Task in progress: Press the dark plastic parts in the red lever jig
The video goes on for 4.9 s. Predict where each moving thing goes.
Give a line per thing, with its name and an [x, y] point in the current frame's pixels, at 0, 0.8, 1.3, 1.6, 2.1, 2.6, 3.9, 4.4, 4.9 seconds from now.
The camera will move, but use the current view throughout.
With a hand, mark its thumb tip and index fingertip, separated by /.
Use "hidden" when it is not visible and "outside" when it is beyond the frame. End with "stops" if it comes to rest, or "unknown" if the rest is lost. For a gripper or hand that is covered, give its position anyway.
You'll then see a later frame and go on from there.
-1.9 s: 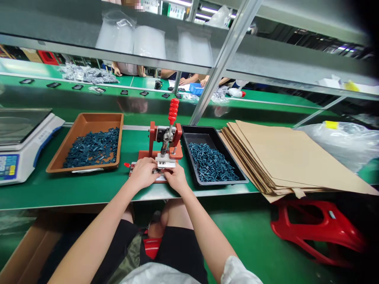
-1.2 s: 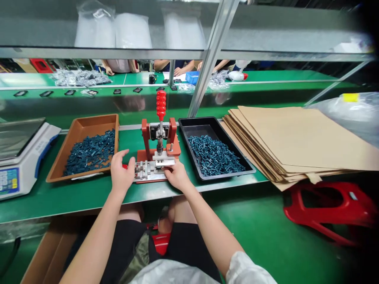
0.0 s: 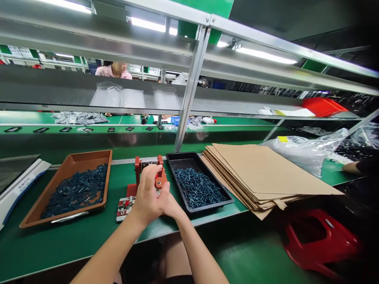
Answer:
red ribbed press lever: [156, 177] [153, 156] [152, 148] stops
metal jig slide with small red handle: [125, 207] [125, 207] [136, 205] [129, 207] [125, 206] stops
small dark plastic part: hidden hidden hidden [148, 204] [155, 204] outside hidden hidden hidden
small dark plastic part: hidden hidden hidden hidden hidden hidden [82, 191] [77, 188] [123, 193]
thin dark plastic pin: hidden hidden hidden hidden hidden hidden [182, 189] [165, 204] [167, 210]
left hand: [165, 183]/[162, 167] [156, 152]/[159, 147] [135, 195]/[134, 188] [117, 192]/[126, 192] [128, 233]/[119, 219] outside [82, 187]/[79, 191] [77, 179]/[76, 180] [125, 193]/[128, 185]
right hand: [152, 199]/[150, 196] [155, 199]/[150, 196] [155, 201]/[147, 195] [152, 203]/[146, 195] [161, 204]/[157, 203] [172, 210]/[168, 208] [184, 189]/[180, 188] [165, 207]/[162, 205] [168, 209]/[167, 207]

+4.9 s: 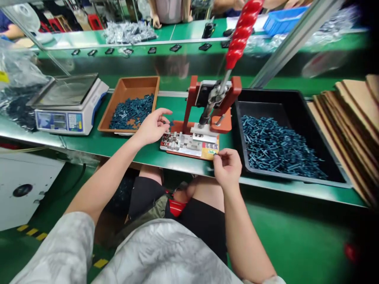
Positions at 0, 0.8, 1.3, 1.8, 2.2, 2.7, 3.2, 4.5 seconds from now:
small dark plastic part: [168, 124] hidden hidden hidden [193, 143] stops
thin dark plastic pin: [216, 155] [215, 147] [213, 147] [212, 143] hidden hidden hidden hidden
left hand: [169, 124]/[173, 116] [189, 137]/[189, 142] [191, 138]/[192, 140] [191, 138]/[192, 136] [193, 147]/[194, 140] [193, 146]/[192, 144] stops
right hand: [217, 154]/[217, 152] [218, 151]/[214, 151] [217, 150]/[212, 147] [214, 145]/[211, 144] [199, 142]/[195, 138] [198, 143]/[194, 140] [201, 142]/[195, 137] [197, 144]/[192, 141]

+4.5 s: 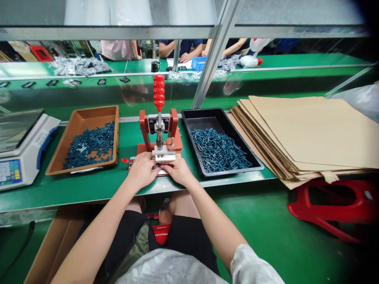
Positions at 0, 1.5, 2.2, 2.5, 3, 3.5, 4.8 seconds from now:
red ribbed press lever: [159, 92] [159, 92] [159, 92] [159, 92] [162, 138] [166, 145] [157, 97]
metal jig slide with small red handle: [131, 163] [138, 165] [148, 163] [149, 165] [132, 169] stops
small dark plastic part: [159, 166] [158, 164] hidden hidden hidden hidden [158, 189]
left hand: [159, 167]/[157, 166] [131, 147]/[131, 140] [156, 153]/[146, 138] [146, 148]/[142, 136] [179, 134]/[178, 112] [179, 143]/[179, 127] [134, 200]/[131, 188]
right hand: [162, 165]/[157, 163] [165, 161]/[159, 158] [168, 159]/[164, 154] [165, 163]/[161, 159] [165, 164]/[159, 157] unknown

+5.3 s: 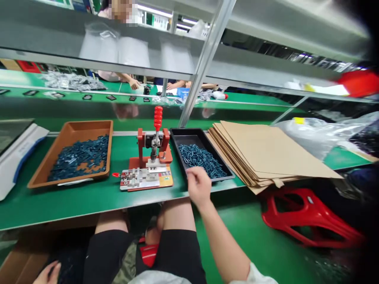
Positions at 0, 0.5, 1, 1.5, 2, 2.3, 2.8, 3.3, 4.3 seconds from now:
small dark plastic part: hidden hidden [90, 161] [143, 172] [148, 176] [151, 176] stops
thin dark plastic pin: hidden [187, 164] [179, 170] [168, 175] [165, 176] [165, 176] hidden hidden hidden
right hand: [188, 175]/[183, 173] [188, 166]/[186, 169] [182, 171]/[178, 164] [170, 176]/[169, 173] [166, 178]/[164, 176] [166, 177]/[164, 176] [157, 174]/[153, 171] stops

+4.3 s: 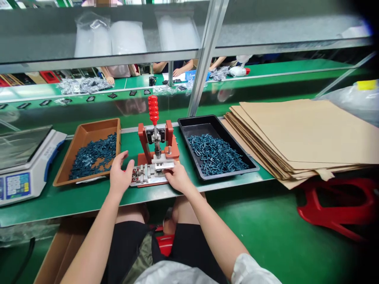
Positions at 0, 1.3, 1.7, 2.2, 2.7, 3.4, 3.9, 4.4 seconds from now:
red ribbed press lever: [153, 110] [155, 111] [158, 133] [154, 115] [154, 115] [154, 115] [155, 128] [151, 113]
metal jig slide with small red handle: [137, 174] [146, 179] [146, 176] [146, 174] [134, 178] stops
small dark plastic part: [159, 173] hidden hidden hidden hidden [144, 217] [96, 271] outside
left hand: [134, 162]/[132, 154] [169, 126]/[155, 98] [166, 130]/[169, 110] [145, 165]/[144, 158] [138, 187]/[124, 179] [138, 213]/[145, 209] [100, 264]/[100, 269] [86, 282]/outside
right hand: [165, 170]/[158, 169] [165, 169]/[161, 164] [168, 169]/[163, 167] [166, 170]/[159, 165] [167, 169]/[158, 165] [156, 204]/[151, 206] [145, 113]/[138, 105] [180, 148]/[180, 137]

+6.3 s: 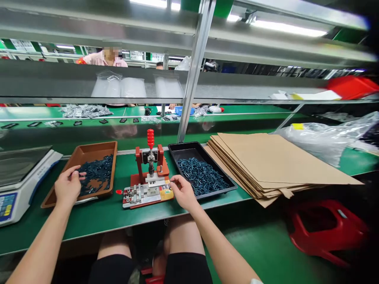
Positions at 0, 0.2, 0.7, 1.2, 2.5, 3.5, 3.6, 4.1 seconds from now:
metal jig slide with small red handle: [131, 195] [131, 195] [131, 195] [131, 195] [131, 195] [142, 189] [143, 189] hidden
small dark plastic part: [81, 171] [111, 177] [145, 188] [151, 189] [152, 193] hidden hidden hidden
left hand: [81, 171]/[82, 166] [113, 180]/[113, 172] [146, 187]/[148, 190] [149, 189]/[151, 190] [153, 195]/[152, 190] [144, 176]/[141, 167] [142, 178]/[140, 168] [163, 147]/[159, 131]
right hand: [171, 183]/[171, 182] [168, 186]/[167, 187] [167, 184]/[166, 184] [166, 187]/[164, 188] [157, 190]/[153, 190] [158, 188]/[154, 186] stops

